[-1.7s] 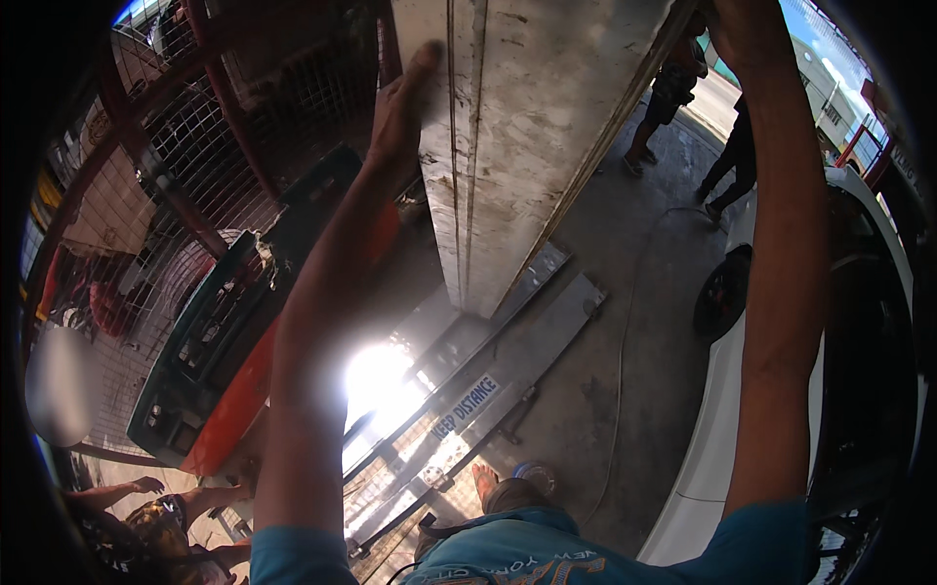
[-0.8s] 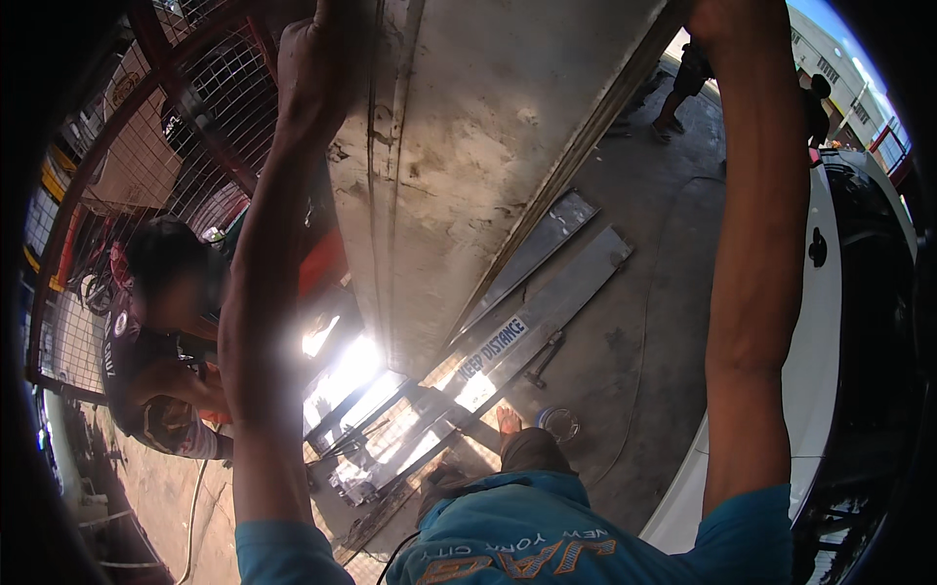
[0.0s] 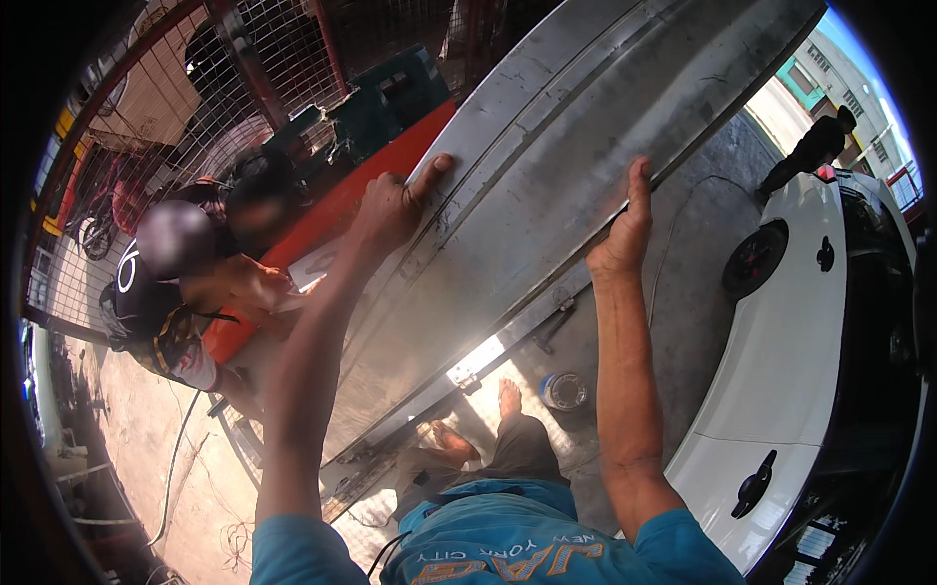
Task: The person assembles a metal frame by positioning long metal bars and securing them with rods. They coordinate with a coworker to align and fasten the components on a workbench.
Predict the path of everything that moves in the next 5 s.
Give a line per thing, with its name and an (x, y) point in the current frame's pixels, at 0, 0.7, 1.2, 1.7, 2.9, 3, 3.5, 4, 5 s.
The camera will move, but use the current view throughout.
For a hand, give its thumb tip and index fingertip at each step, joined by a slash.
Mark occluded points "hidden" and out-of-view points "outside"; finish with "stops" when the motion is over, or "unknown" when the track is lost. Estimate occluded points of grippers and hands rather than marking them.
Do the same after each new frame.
long metal panel: (512, 219) (518, 290) (490, 310) (492, 316) (463, 325) (463, 325) (430, 345) (403, 357) (391, 368)
left hand: (448, 161)/(420, 204) (465, 292)/(436, 308) (473, 290)/(455, 307) (475, 304)/(462, 312) (413, 385)/(405, 365) (408, 383)/(401, 366) (396, 375)/(395, 368) (400, 349)/(402, 347) (409, 358)/(404, 355)
right hand: (649, 163)/(612, 147) (553, 306)/(543, 304) (538, 298)/(531, 299) (524, 309)/(519, 314) (500, 304)/(506, 305) (500, 304)/(506, 305) (492, 295)/(492, 300) (432, 345)/(422, 330) (424, 349)/(414, 338)

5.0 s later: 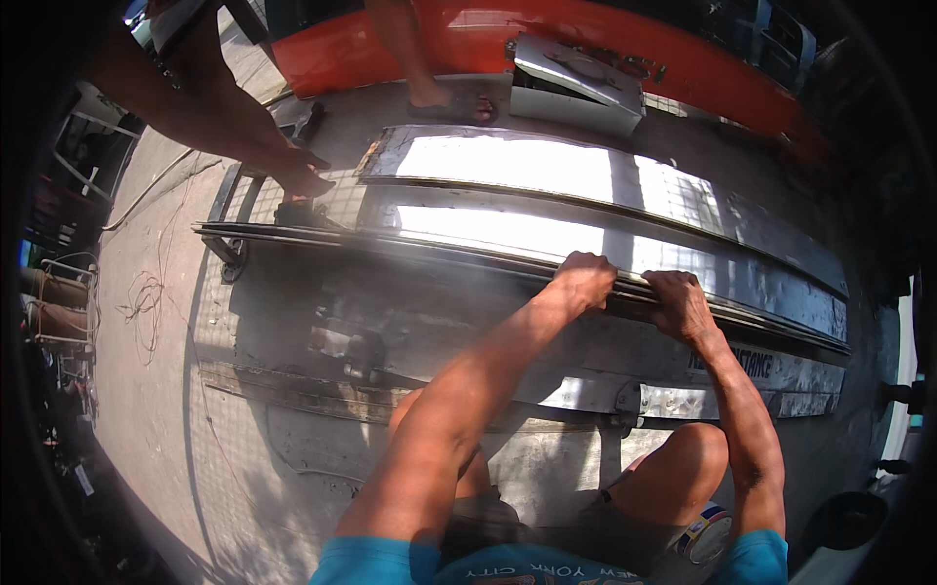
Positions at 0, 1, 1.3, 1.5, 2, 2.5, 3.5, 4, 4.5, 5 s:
long metal panel: (549, 290) (670, 290) (651, 283) (650, 280) (615, 298) (600, 303) (589, 308) (577, 300) (601, 311) (622, 301)
thin metal rod: hidden hidden hidden hidden (788, 21) (788, 21) (788, 21) outside (718, 221) (896, 249)
left hand: (598, 303)/(594, 290) (571, 268)/(582, 251) (563, 277)/(578, 257) (552, 279)/(565, 255) (568, 291)/(570, 273) (582, 308)/(579, 293) (602, 319)/(592, 318) (606, 313)/(605, 302) (592, 327)/(590, 313) (587, 317)/(584, 295)
right hand: (646, 311)/(649, 277) (503, 572)/(502, 572) (524, 563)/(527, 560) (576, 556)/(583, 553) (743, 522)/(739, 515) (672, 345)/(668, 331) (648, 31)/(659, 72) (537, 115)/(532, 110) (668, 396)/(645, 383) (749, 409)/(734, 401)

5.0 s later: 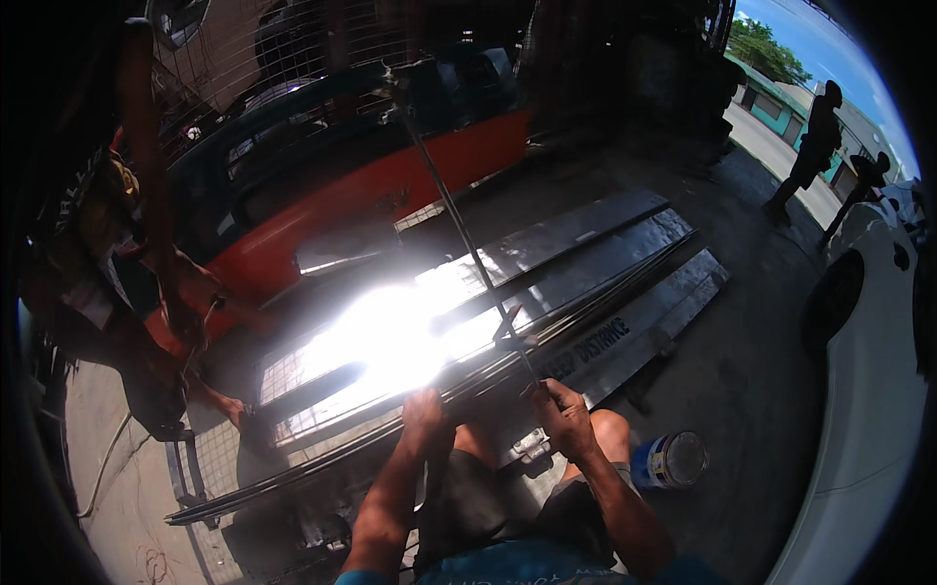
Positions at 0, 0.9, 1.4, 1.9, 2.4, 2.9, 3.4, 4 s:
long metal panel: (461, 386) (490, 373) (494, 380) (499, 371) (535, 350) (534, 356) (539, 359) (547, 359)
thin metal rod: (476, 260) (699, 350) (820, 314) (785, 244) (749, 212) (737, 209) (740, 208) (734, 213)
small dark nut: hidden hidden (889, 390) (849, 254) (813, 215) (782, 188) (784, 184) hidden
left hand: (446, 412)/(434, 400) (438, 409)/(432, 407) (443, 414)/(441, 404) (419, 420)/(412, 411) (410, 429)/(406, 416) (391, 441)/(399, 427) (394, 447)/(405, 430) (402, 458)/(404, 439)
right hand: (535, 393)/(526, 397) (726, 432)/(724, 430) (831, 330)/(836, 313) (794, 252)/(790, 241) (760, 210)/(759, 208) (745, 208)/(743, 208) stops

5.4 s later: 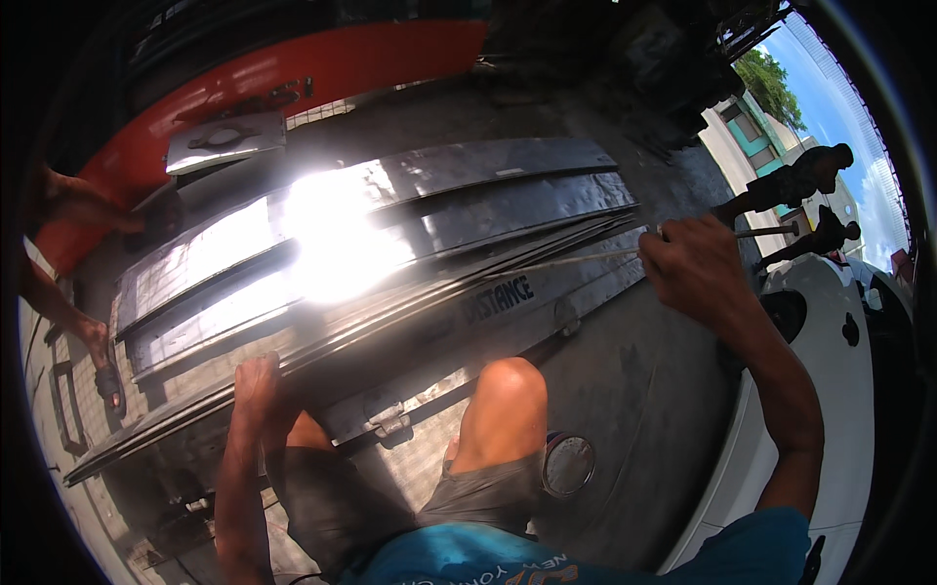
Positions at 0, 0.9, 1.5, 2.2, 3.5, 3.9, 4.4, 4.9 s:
long metal panel: (373, 325) (364, 347) (362, 338) (379, 327) (328, 335) (263, 380) (253, 377) (260, 376)
thin metal rod: (630, 254) (610, 313) (618, 317) (599, 339) (628, 325) (632, 277) stops
small dark nut: (795, 227) hidden hidden (651, 364) hidden hidden hidden hidden
left hand: (275, 370)/(270, 371) (283, 379)/(282, 377) (285, 374)/(286, 367) (283, 374)/(287, 359) (284, 363)/(282, 357) (296, 354)/(294, 358) (295, 349)/(294, 352) (294, 347)/(293, 350)
right hand: (652, 255)/(660, 253) (662, 326)/(656, 314) (675, 334)/(675, 326) (659, 389)/(672, 360) (763, 420)/(751, 395) (766, 351)/(764, 339) (768, 319)/(760, 297) (743, 306)/(734, 287)

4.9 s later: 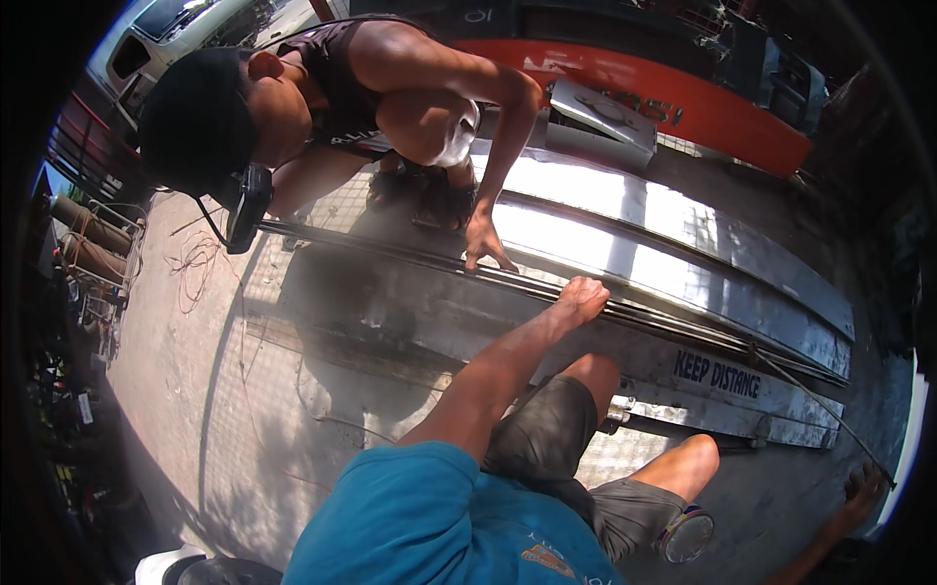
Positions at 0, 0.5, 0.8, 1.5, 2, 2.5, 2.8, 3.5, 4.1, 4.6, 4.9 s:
long metal panel: (564, 300) (595, 307) (641, 316) (826, 431) stops
thin metal rod: (832, 412) (830, 414) (850, 424) (865, 431) (866, 440) (869, 448) (870, 449) (868, 442) (872, 447) (869, 439) (872, 447)
left hand: (598, 301)/(593, 303) (590, 298)/(584, 298) (584, 290)/(580, 291) (845, 430)/(856, 410) (851, 431)/(853, 422) (847, 438)/(848, 431) (849, 448)/(850, 440) (847, 434)/(850, 428) stops

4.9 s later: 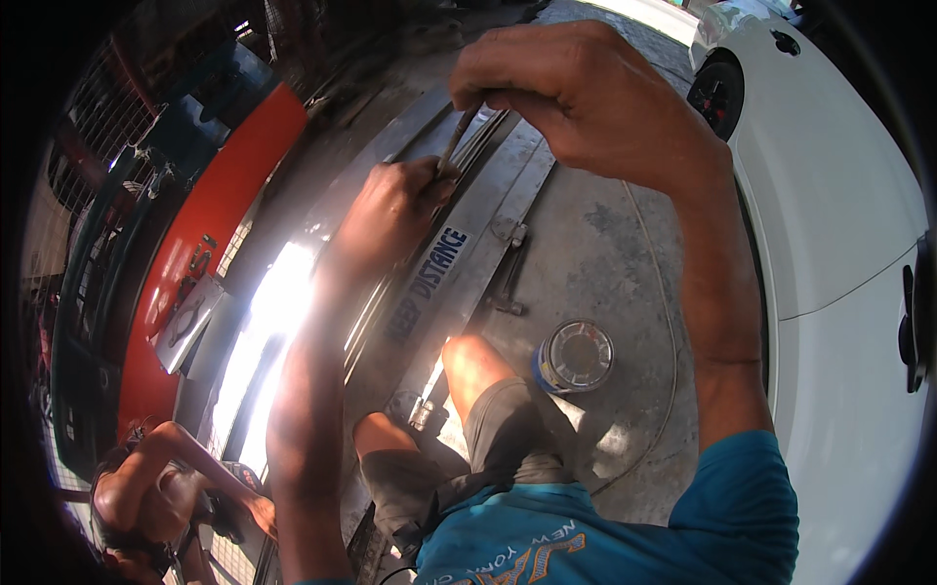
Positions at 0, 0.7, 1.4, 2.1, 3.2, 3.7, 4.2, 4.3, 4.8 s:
thin metal rod: (444, 164) (432, 163) (413, 167) (417, 160) (418, 188) (410, 166) (424, 138) (429, 126) (401, 145)
small dark nut: hidden hidden (447, 289) hidden (424, 175) (677, 80) hidden hidden hidden
left hand: (444, 186)/(447, 177) (441, 188)/(446, 177) (417, 190)/(421, 179) (413, 191)/(414, 179) (441, 204)/(428, 157) (411, 206)/(417, 173) (431, 167)/(429, 145) (431, 166)/(429, 148) (406, 179)/(405, 166)
right hand: (480, 102)/(470, 89) (471, 87)/(456, 80) (439, 255)/(438, 283) (400, 248)/(395, 265) (449, 147)/(431, 169) (666, 50)/(634, 60) (567, 323)/(566, 336) (565, 347)/(564, 359) (597, 423)/(597, 435)

